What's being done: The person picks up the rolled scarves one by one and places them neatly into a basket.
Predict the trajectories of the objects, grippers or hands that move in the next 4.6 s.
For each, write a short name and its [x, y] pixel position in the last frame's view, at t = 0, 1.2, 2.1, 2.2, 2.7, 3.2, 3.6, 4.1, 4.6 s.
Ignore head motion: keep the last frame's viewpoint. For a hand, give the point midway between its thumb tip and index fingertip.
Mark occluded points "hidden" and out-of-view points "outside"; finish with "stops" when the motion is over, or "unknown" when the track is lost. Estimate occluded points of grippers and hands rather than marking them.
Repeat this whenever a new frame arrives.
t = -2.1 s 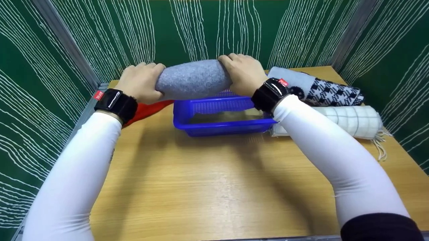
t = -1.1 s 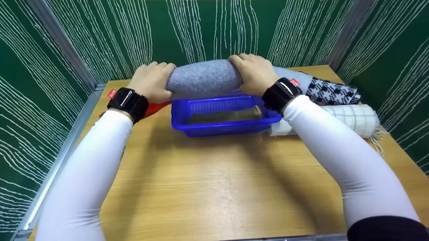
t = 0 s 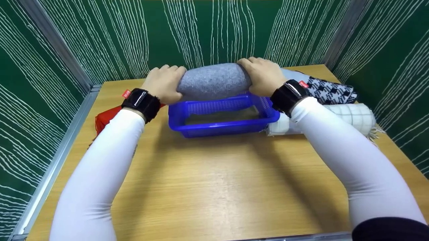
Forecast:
rolled grey scarf: [214, 82] [220, 89] [221, 94] [220, 95] [221, 98] [221, 99] stops
left hand: [191, 83] [199, 90] [201, 94] [202, 94] [203, 98] [204, 98] [204, 104] [205, 103] [203, 98]
right hand: [255, 74] [259, 82] [257, 88] [257, 88] [257, 90] stops

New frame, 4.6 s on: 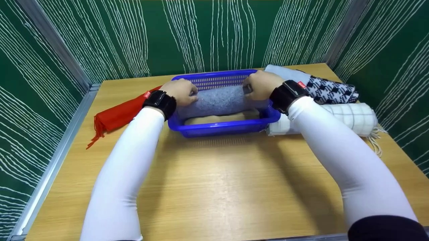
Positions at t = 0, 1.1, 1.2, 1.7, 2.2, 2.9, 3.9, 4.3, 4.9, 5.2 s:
left hand: [203, 98] [200, 104] [200, 105] [200, 102] [201, 95] [189, 86] [174, 90] [166, 91] [156, 96] [151, 98]
right hand: [256, 93] [255, 101] [255, 102] [253, 99] [251, 92] [242, 87] [234, 90] [228, 95] [224, 102] [221, 105]

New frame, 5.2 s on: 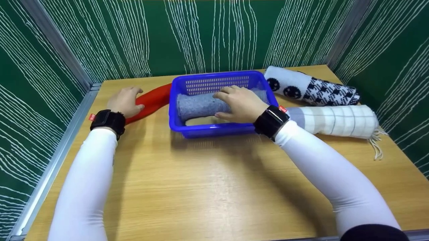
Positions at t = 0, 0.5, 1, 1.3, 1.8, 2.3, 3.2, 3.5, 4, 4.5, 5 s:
rolled red scarf: [144, 106] [144, 106] [144, 106] [144, 106] [144, 106] [144, 106] [141, 106] [140, 106] [138, 109] [136, 111] [134, 115]
left hand: [152, 98] [145, 101] [139, 105] [137, 105] [134, 107] [134, 108] [134, 111] [132, 113] [131, 117] [127, 119] [123, 122]
right hand: [222, 105] [216, 110] [213, 115] [211, 118] [208, 123] [206, 128] [202, 133] [199, 134] [193, 138] [188, 138] [185, 139]

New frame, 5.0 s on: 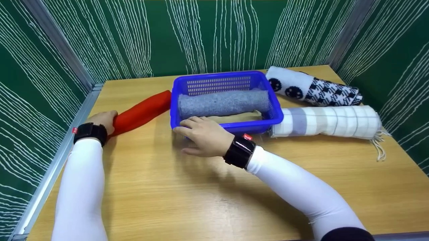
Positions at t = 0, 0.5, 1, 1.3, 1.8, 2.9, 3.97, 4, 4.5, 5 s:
rolled red scarf: [135, 116] [135, 116] [134, 117] [134, 119] [136, 123] [137, 132] [135, 141] stops
left hand: [124, 122] [124, 124] [125, 125] [125, 127] [124, 129] [124, 134] [126, 139] [126, 139] [125, 141] [119, 144]
right hand: [187, 140] [183, 141] [179, 143] [175, 144] [168, 146] [159, 153] [160, 144] [160, 143] [165, 139] [170, 134]

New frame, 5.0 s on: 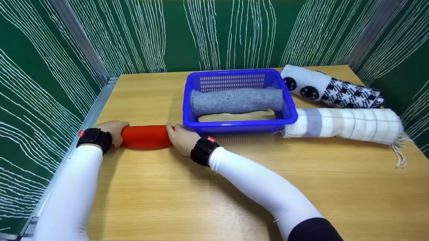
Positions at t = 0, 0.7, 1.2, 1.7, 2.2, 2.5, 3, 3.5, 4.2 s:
rolled red scarf: [145, 137] [146, 139] [145, 139] [143, 138] [141, 132] [141, 129] [141, 124] [144, 118] [154, 109]
left hand: [132, 136] [132, 136] [132, 134] [130, 131] [130, 127] [129, 122] [129, 115] [130, 109] [137, 101]
right hand: [181, 130] [183, 138] [182, 141] [180, 141] [177, 137] [177, 135] [178, 132] [182, 125] [192, 116]

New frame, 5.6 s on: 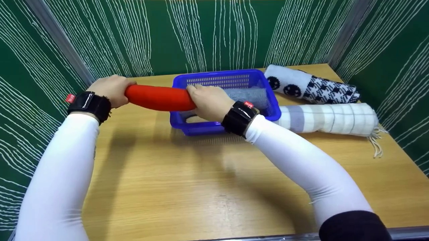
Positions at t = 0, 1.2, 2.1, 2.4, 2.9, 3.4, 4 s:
rolled red scarf: [160, 98] [178, 91] [187, 88] [191, 88] [199, 86] [206, 84] [216, 82]
left hand: [140, 95] [155, 91] [164, 91] [168, 91] [177, 89] [184, 87] [193, 86]
right hand: [196, 105] [222, 90] [234, 86] [238, 84] [246, 82] [253, 79] [262, 79]

